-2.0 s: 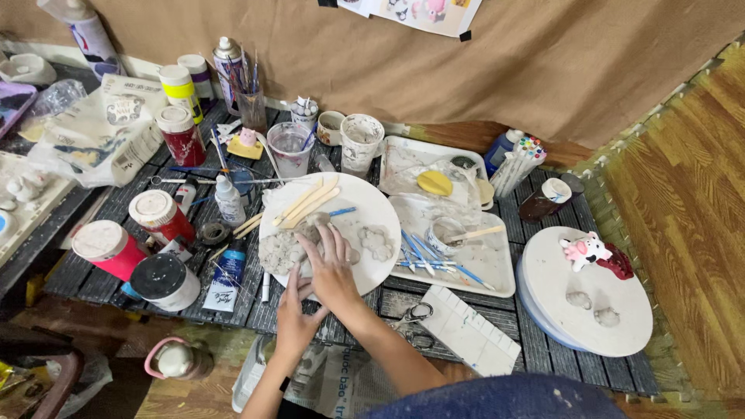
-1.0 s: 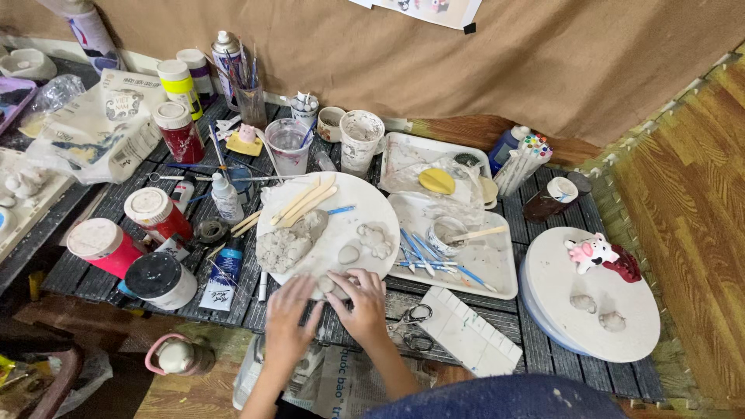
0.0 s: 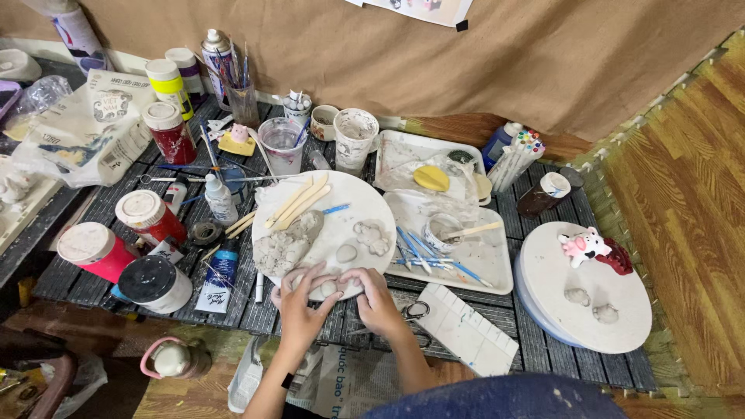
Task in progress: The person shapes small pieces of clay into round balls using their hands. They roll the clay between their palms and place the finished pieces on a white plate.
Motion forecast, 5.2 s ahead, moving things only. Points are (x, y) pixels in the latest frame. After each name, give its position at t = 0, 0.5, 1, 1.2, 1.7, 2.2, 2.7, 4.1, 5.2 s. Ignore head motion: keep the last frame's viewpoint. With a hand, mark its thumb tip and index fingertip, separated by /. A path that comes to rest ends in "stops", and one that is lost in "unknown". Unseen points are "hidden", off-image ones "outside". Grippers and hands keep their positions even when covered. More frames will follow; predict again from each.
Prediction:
left hand: (342, 295)/(323, 260) (333, 301)/(323, 283) (332, 307)/(332, 289) (335, 304)/(329, 283) (334, 301)/(328, 278) (327, 302)/(320, 278) (349, 245)/(349, 215) (333, 300)/(317, 272) (336, 303)/(316, 286)
right hand: (363, 295)/(345, 279) (339, 295)/(337, 279) (336, 300)/(335, 279) (338, 303)/(337, 277) (345, 296)/(342, 274) (330, 295)/(340, 275) (372, 278)/(366, 266) (338, 295)/(335, 271) (339, 303)/(335, 279)

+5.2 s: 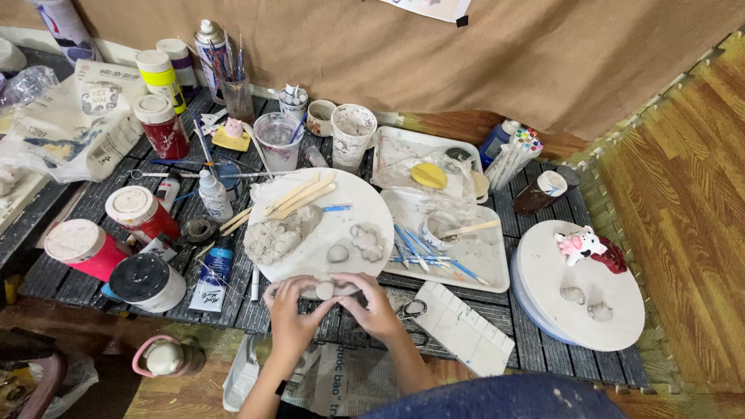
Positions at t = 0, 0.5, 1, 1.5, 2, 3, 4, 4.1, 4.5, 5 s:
small rounded gray clay piece: (325, 290) (330, 285) (324, 292) (322, 290) (327, 290) (341, 290) (354, 297) (357, 300) (361, 301) (363, 306)
left hand: (335, 302)/(315, 284) (331, 304)/(318, 273) (326, 305)/(321, 281) (322, 305)/(309, 277) (325, 307)/(318, 283) (339, 301)/(327, 269) (347, 311)/(345, 285) (349, 311)/(349, 287) (349, 306)/(352, 295) (342, 305)/(353, 300)
right hand: (338, 301)/(334, 277) (334, 288)/(336, 278) (331, 292)/(332, 283) (327, 306)/(328, 292) (333, 303)/(328, 280) (343, 302)/(354, 279) (356, 307)/(363, 278) (358, 310)/(360, 285) (366, 313)/(367, 291) (357, 319)/(366, 291)

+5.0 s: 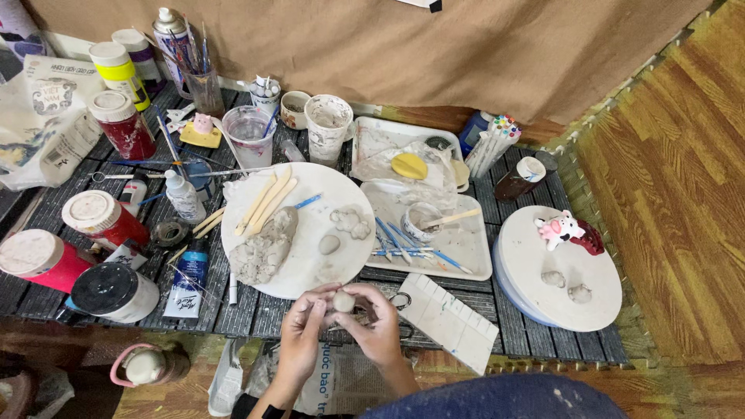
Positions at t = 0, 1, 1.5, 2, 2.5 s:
left hand: (322, 302)/(333, 296) (332, 306)/(336, 286) (343, 317)/(334, 283) (339, 318)/(316, 282) (342, 320)/(332, 290)

